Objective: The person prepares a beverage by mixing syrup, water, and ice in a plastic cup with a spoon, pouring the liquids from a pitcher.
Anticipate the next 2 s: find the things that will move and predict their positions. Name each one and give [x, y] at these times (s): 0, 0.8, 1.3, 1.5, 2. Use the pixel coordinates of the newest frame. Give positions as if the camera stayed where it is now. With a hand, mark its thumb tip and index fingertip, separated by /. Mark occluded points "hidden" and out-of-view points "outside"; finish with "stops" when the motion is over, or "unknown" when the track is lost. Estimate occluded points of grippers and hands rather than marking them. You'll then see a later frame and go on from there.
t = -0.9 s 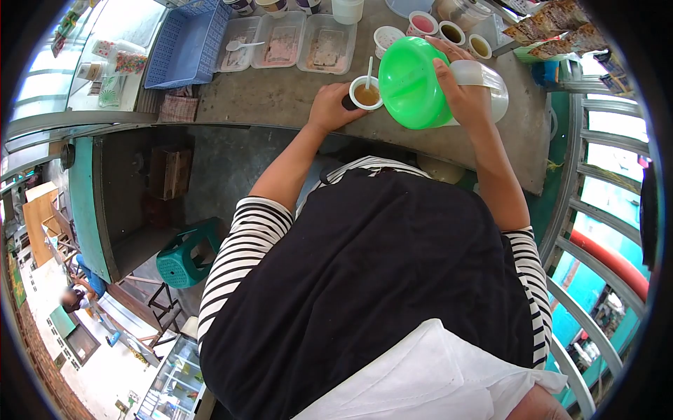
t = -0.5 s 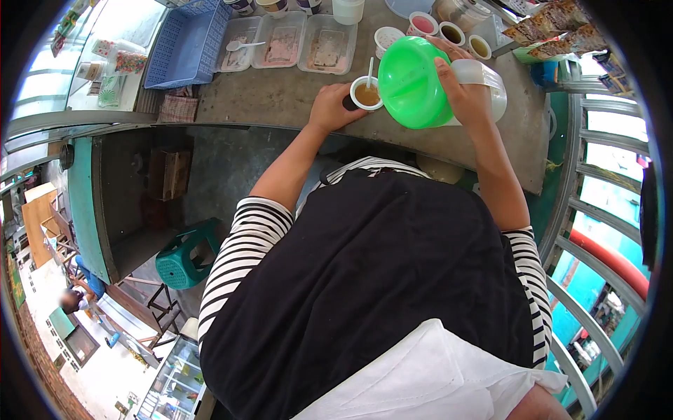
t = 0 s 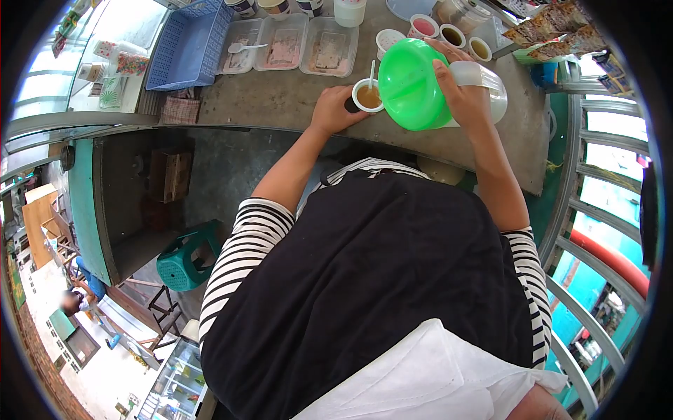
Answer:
clear pitcher with green lid: [440, 87] [438, 87] [477, 88] [486, 97] [501, 107]
right hand: [434, 62]/[430, 43] [446, 60]/[438, 43] [529, 79]/[515, 64] [534, 113]/[532, 99] [552, 138]/[553, 127]

